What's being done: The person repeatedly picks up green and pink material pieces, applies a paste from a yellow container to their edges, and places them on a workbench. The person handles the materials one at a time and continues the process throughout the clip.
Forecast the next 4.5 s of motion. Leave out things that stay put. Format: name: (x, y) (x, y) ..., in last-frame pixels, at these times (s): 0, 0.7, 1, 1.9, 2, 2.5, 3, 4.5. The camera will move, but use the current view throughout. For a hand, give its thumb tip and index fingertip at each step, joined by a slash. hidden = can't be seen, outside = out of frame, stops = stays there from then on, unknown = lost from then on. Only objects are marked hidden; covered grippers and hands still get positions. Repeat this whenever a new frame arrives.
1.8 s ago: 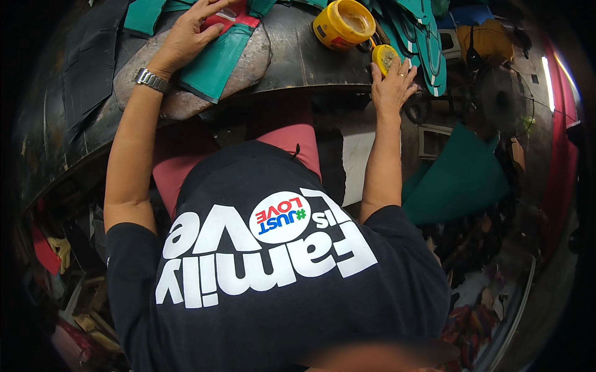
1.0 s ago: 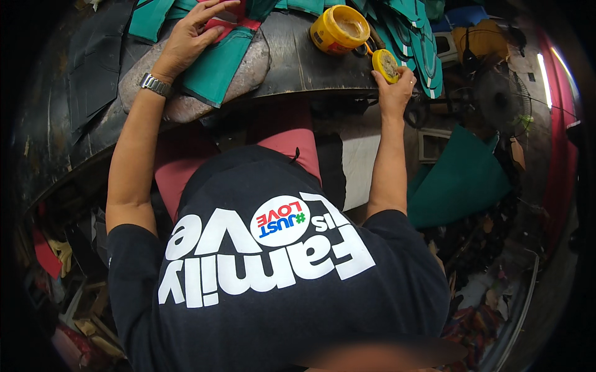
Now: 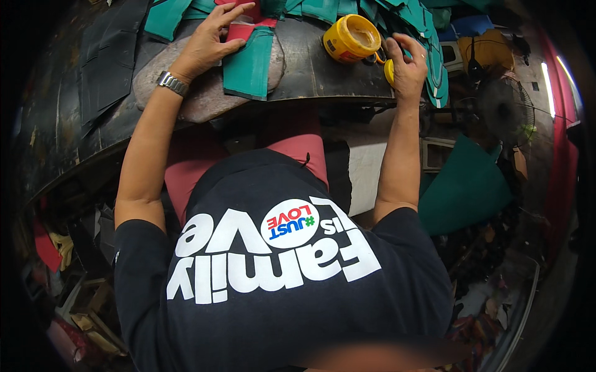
green and pink material piece: (249, 30) (249, 30) (248, 33) (248, 32) (248, 32) (240, 9) outside hidden
green material piece with black backing: (110, 56) (110, 56) (110, 56) (110, 56) (110, 56) (110, 56) (110, 56) (169, 59)
left hand: (243, 41)/(253, 4) (237, 33)/outside (239, 36)/outside (239, 35)/outside (238, 35)/outside (231, 16)/outside outside (151, 34)/outside
right hand: (391, 45)/(394, 38) (330, 58)/(323, 74) (250, 106)/(263, 70) (265, 87)/(261, 66) (271, 88)/(268, 67) (306, 71)/(304, 52) (279, 73)/(301, 46) (346, 21)/(360, 42)

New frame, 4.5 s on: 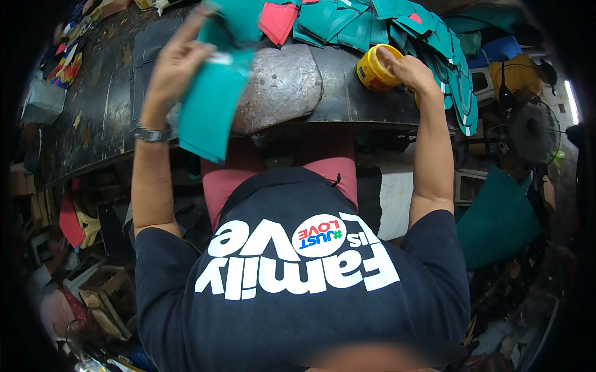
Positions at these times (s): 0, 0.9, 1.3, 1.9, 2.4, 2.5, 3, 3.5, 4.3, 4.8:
green material piece with black backing: (219, 74) (257, 109) (258, 111) (261, 109) (271, 125) (272, 126) (270, 128) (269, 124) (267, 123) (298, 70)
left hand: (205, 50)/(205, 17) (256, 100)/(273, 74) (258, 97)/(272, 72) (259, 95)/(272, 71) (263, 109)/(273, 86) (264, 109)/(273, 86) (265, 110)/(271, 91) (265, 111)/(271, 92) (263, 103)/(271, 87) (291, 73)/(300, 46)
right hand: (379, 50)/(393, 70) (297, 74)/(298, 57) (299, 81)/(301, 55) (279, 141)/(267, 111) (305, 75)/(305, 63) (289, 85)/(304, 62) (265, 96)/(281, 56) (297, 82)/(301, 56) (335, 121)/(331, 107) (399, 49)/(404, 58)

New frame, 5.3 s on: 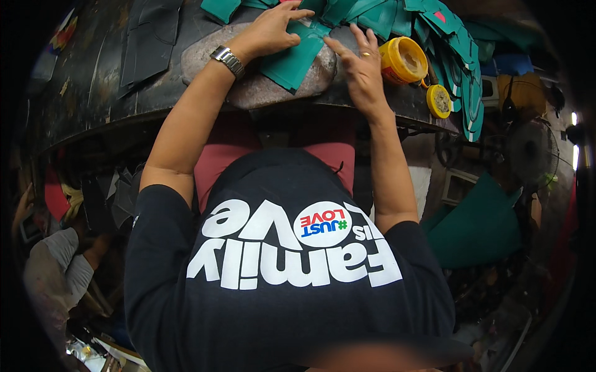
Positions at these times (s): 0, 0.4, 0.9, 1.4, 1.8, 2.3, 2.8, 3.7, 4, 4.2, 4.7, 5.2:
green material piece with black backing: (309, 33) (302, 37) (303, 39) (302, 42) (300, 43) (294, 42) (295, 39) (299, 25) outside outside outside outside
green material piece with black backing: (149, 39) (149, 39) (149, 39) (149, 39) (149, 39) (149, 39) (149, 39) (149, 39) (149, 39) (149, 39) (149, 39) (143, 28)
left hand: (289, 39)/(309, 13) (288, 40)/(310, 15) (288, 38)/(309, 13) (289, 35)/(300, 11) (289, 37)/(300, 10) (285, 33)/(287, 9) (287, 34)/(290, 13) (286, 36)/(291, 11) (286, 17)/outside outside outside (190, 5)/outside
right hand: (338, 61)/(331, 43) (313, 56)/(317, 26) (296, 109)/(290, 72) (314, 92)/(306, 66) (297, 110)/(288, 81) (280, 111)/(314, 68) (246, 116)/(266, 71) (305, 49)/(317, 30) (340, 56)/(352, 39) (338, 64)/(358, 46) (334, 68)/(360, 47) (333, 67)/(358, 44)

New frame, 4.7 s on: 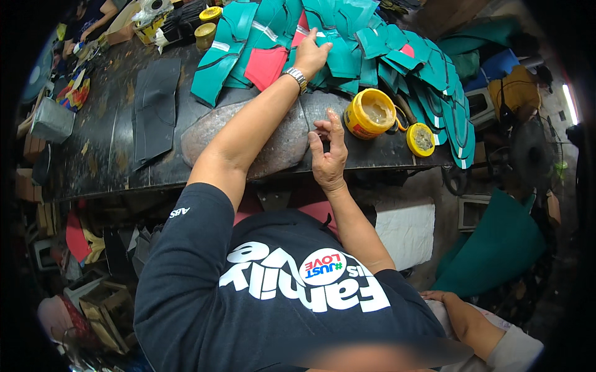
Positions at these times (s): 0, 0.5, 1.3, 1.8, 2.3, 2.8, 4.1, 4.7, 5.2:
green material piece with black backing: (156, 110) (152, 111) (203, 130) (244, 159) (242, 160) (244, 161) (249, 176) stops
left hand: (331, 45)/(315, 27) (184, 86)/(168, 69) (193, 108)/(184, 71) (242, 142)/(257, 126) (242, 144)/(252, 127) (245, 145)/(254, 125) (246, 157)/(254, 139) stops
right hand: (309, 135)/(330, 110) (309, 133)/(326, 108) (374, 89)/(388, 103) (345, 125)/(349, 138) (285, 132)/(305, 101) (283, 161)/(278, 131) (285, 119)/(280, 98) (376, 96)/(390, 106) (322, 125)/(321, 127)

